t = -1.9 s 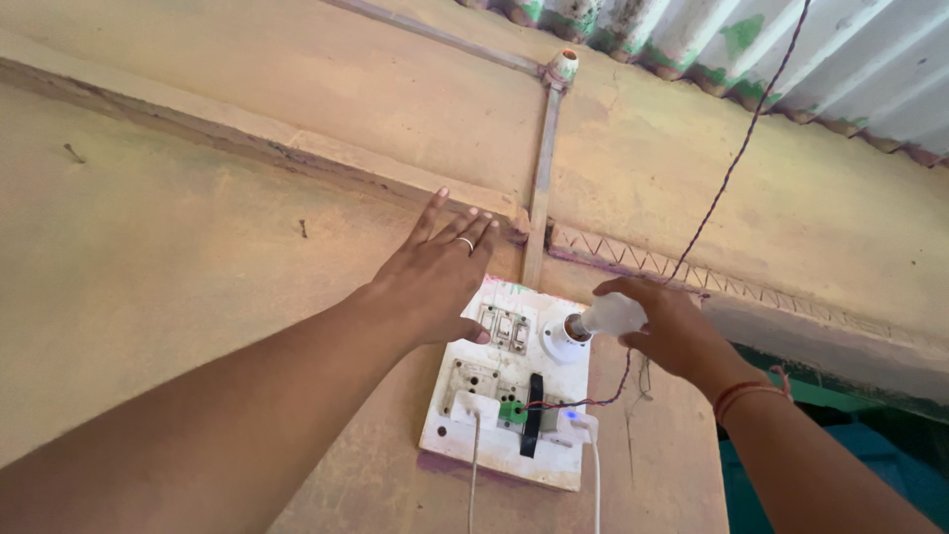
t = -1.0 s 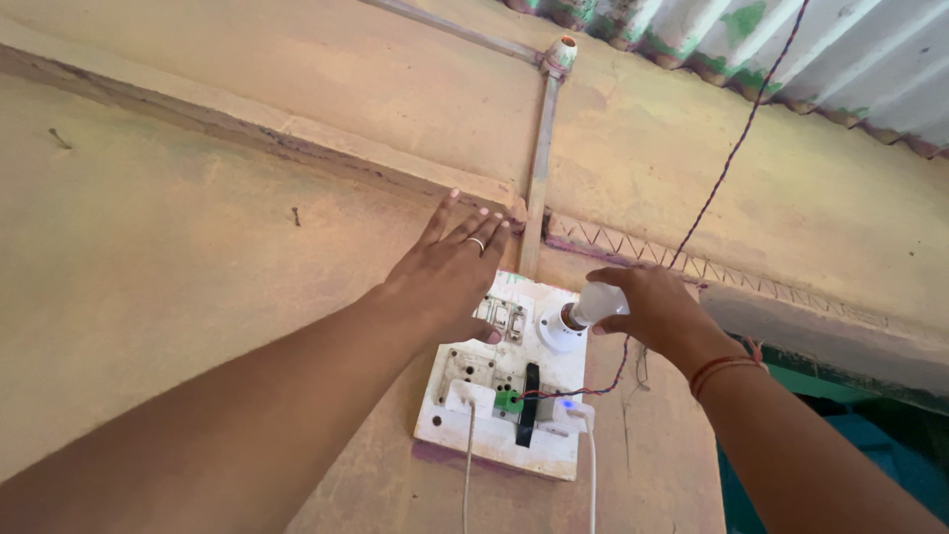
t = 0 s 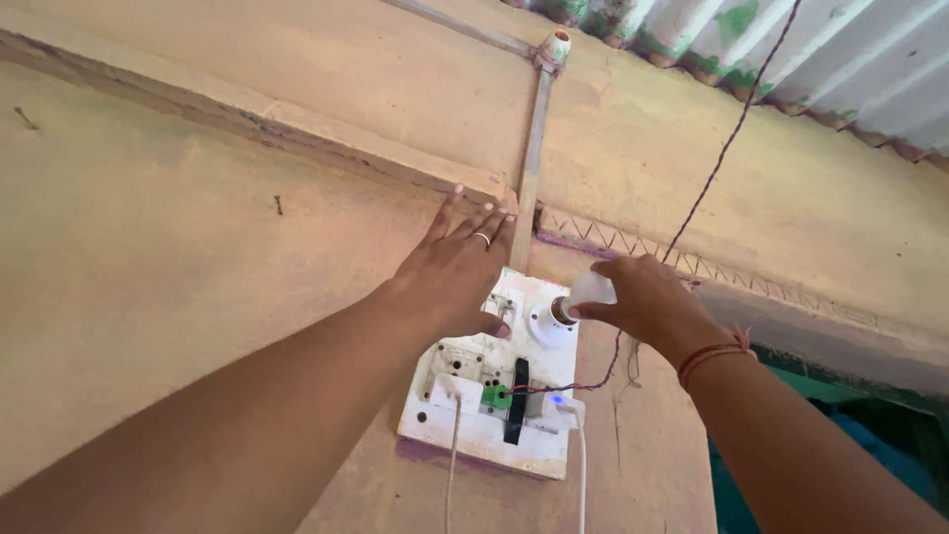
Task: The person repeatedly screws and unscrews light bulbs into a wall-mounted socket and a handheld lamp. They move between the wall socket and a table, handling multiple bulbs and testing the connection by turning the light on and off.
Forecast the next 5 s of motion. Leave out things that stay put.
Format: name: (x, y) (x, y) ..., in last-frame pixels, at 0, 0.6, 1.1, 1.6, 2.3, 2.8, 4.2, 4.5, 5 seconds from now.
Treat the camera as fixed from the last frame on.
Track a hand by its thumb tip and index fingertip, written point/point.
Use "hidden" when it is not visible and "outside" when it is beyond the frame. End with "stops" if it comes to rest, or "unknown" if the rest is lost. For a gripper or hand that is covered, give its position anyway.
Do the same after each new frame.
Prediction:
left hand: (501, 339)/(507, 215) (491, 336)/(506, 216) (485, 342)/(496, 220) (468, 354)/(484, 239) (412, 412)/(450, 311) (414, 423)/(448, 322) (412, 423)/(440, 327) (408, 387)/(432, 319) (483, 311)/(508, 212)
right hand: (576, 314)/(596, 267) (587, 329)/(579, 277) (591, 322)/(593, 251) (586, 312)/(607, 266) (591, 311)/(619, 268) (591, 306)/(619, 255) (592, 307)/(599, 258) (597, 323)/(587, 267) (590, 309)/(589, 255)

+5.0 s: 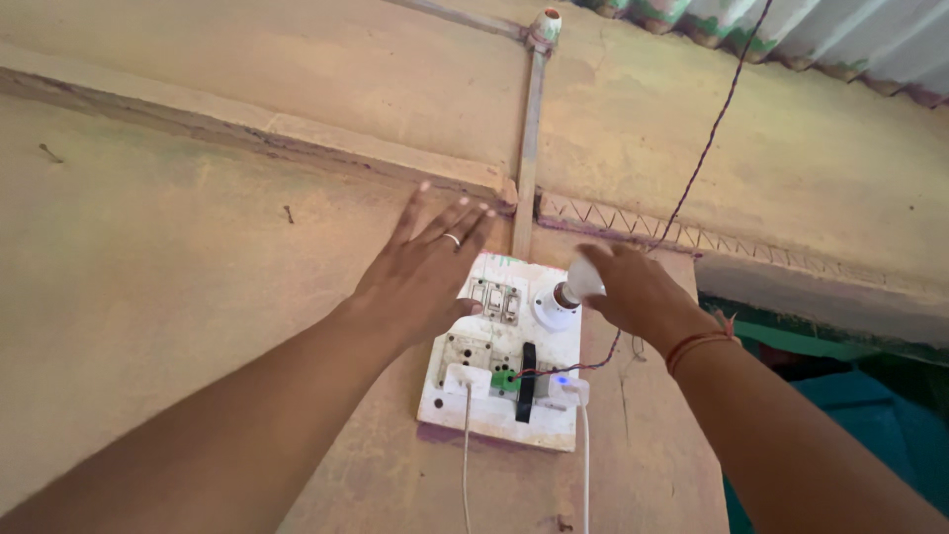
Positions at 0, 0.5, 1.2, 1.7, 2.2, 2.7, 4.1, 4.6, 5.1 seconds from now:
frosted white light bulb: (581, 280) (579, 280) (583, 289) (582, 290) (581, 292) (586, 288) (577, 285) (608, 271) (608, 271)
left hand: (474, 313)/(489, 213) (479, 315)/(486, 217) (468, 311)/(455, 206) (462, 313)/(450, 207) (464, 312)/(450, 205) (463, 312)/(448, 206) (472, 358)/(477, 233) (501, 371)/(507, 248) (507, 394)/(503, 282)
right hand: (586, 301)/(580, 246) (582, 308)/(600, 245) (584, 306)/(580, 259) (592, 317)/(578, 254) (580, 313)/(559, 271) (588, 316)/(583, 263) (595, 342)/(582, 275) (581, 345)/(575, 263) (597, 379)/(597, 338)

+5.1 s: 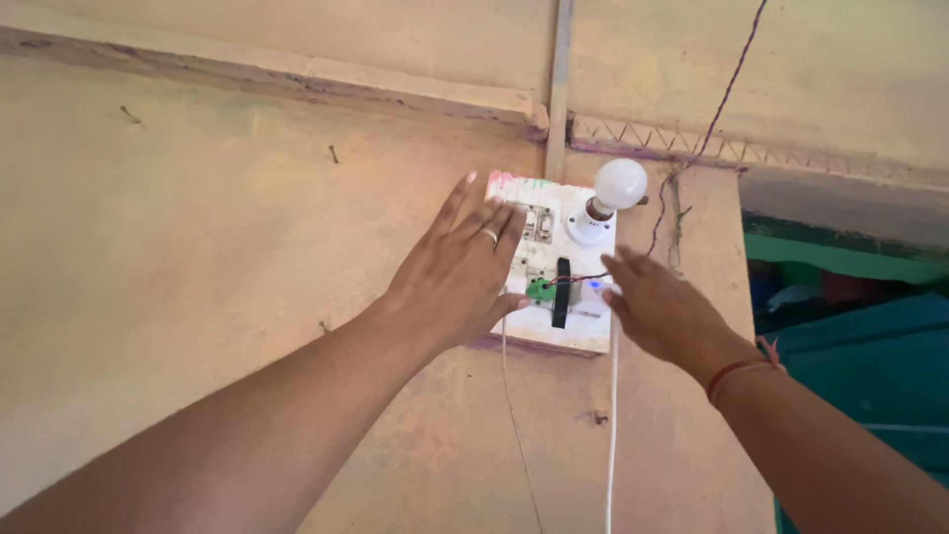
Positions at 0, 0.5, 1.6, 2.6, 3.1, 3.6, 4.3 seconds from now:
left hand: (520, 302)/(513, 208) (533, 351)/(524, 253) outside/(837, 476) outside outside (415, 366)/(376, 323) (481, 243)/(460, 225)
right hand: (609, 293)/(611, 258) (643, 347)/(633, 290) outside outside unknown

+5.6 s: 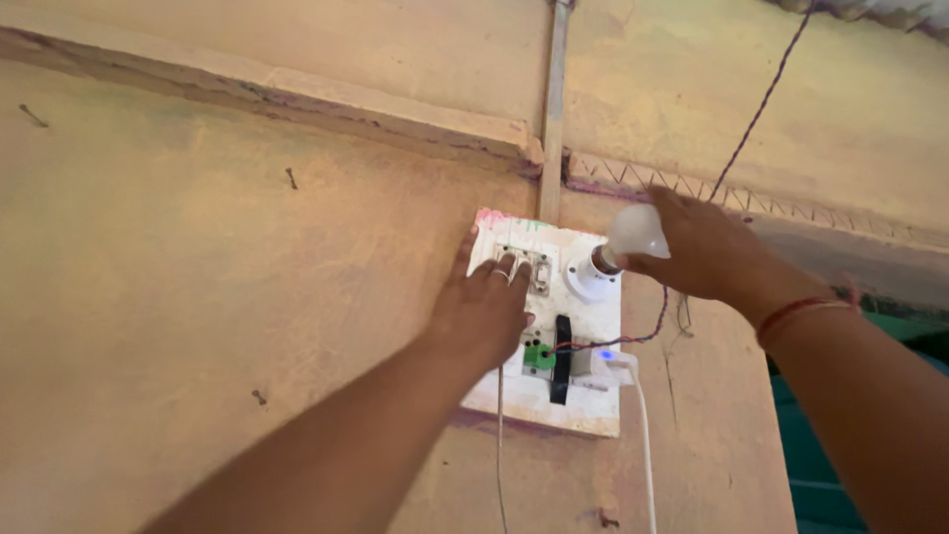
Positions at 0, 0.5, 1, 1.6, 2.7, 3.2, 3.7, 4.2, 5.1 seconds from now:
frosted white light bulb: (632, 237) (627, 253) (623, 243) (632, 254) (637, 264) (627, 262) (647, 252) (650, 254) (636, 243)
left hand: (528, 319)/(522, 264) (538, 308)/(541, 238) (490, 326)/(486, 325) (489, 371)/(485, 375) (471, 372)/(477, 383) (481, 369)/(484, 378) (497, 352)/(506, 364) (483, 369)/(487, 373) (481, 365)/(479, 369)
right hand: (622, 251)/(639, 201) (626, 276)/(629, 209) (631, 267)/(638, 207) (638, 273)/(633, 220) (619, 285)/(603, 203) (606, 274)/(634, 227) (624, 264)/(649, 224) (629, 261)/(634, 216) (536, 331)/(534, 279)

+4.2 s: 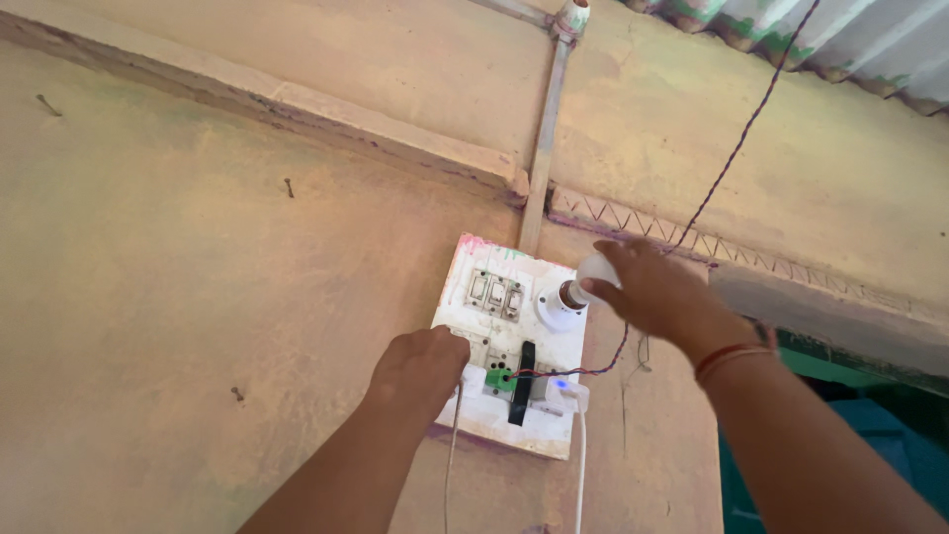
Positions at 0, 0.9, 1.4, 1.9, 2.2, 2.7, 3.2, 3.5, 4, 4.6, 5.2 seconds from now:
frosted white light bulb: (595, 279) (577, 270) stops
left hand: (446, 371)/(449, 376) (444, 367)/(442, 371) (445, 370)/(444, 366) (455, 328)/(465, 338) (449, 351)/(463, 356) (449, 353)/(465, 344) (433, 367)/(464, 348) (433, 432)/(462, 365) (436, 348)/(467, 333) (459, 360)/(469, 334) (439, 376)/(467, 320)
right hand: (587, 283)/(596, 243) (498, 340)/(502, 291) (494, 328)/(502, 286) (498, 319)/(489, 293) (502, 319)/(500, 286) (491, 325)/(498, 286) (487, 343)/(494, 296) (499, 352)/(504, 311) (504, 317)/(503, 276) (516, 328)/(501, 277) (488, 331)/(505, 286)

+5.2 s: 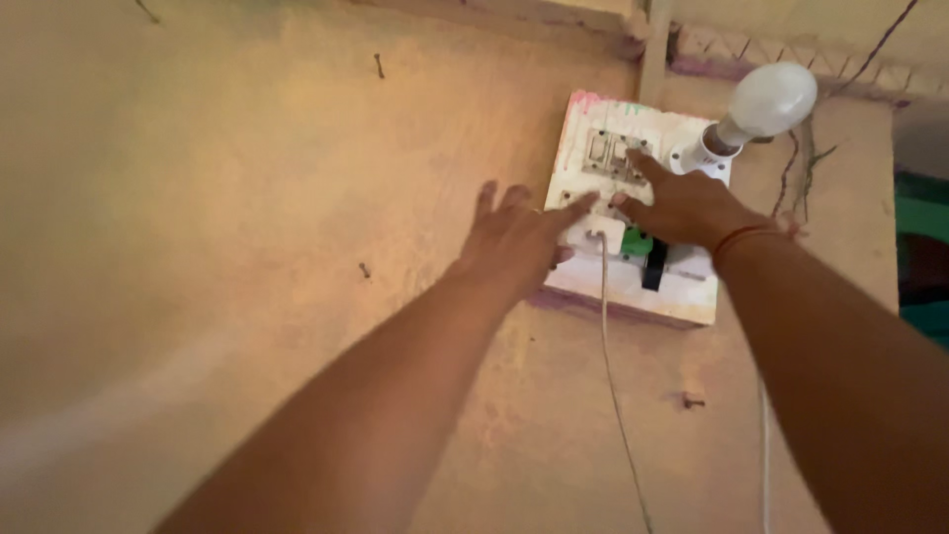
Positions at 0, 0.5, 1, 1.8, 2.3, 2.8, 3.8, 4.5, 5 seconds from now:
left hand: (567, 251)/(596, 190) outside/(509, 377) outside unknown
right hand: (616, 204)/(634, 152) (673, 324)/(672, 302) outside outside unknown

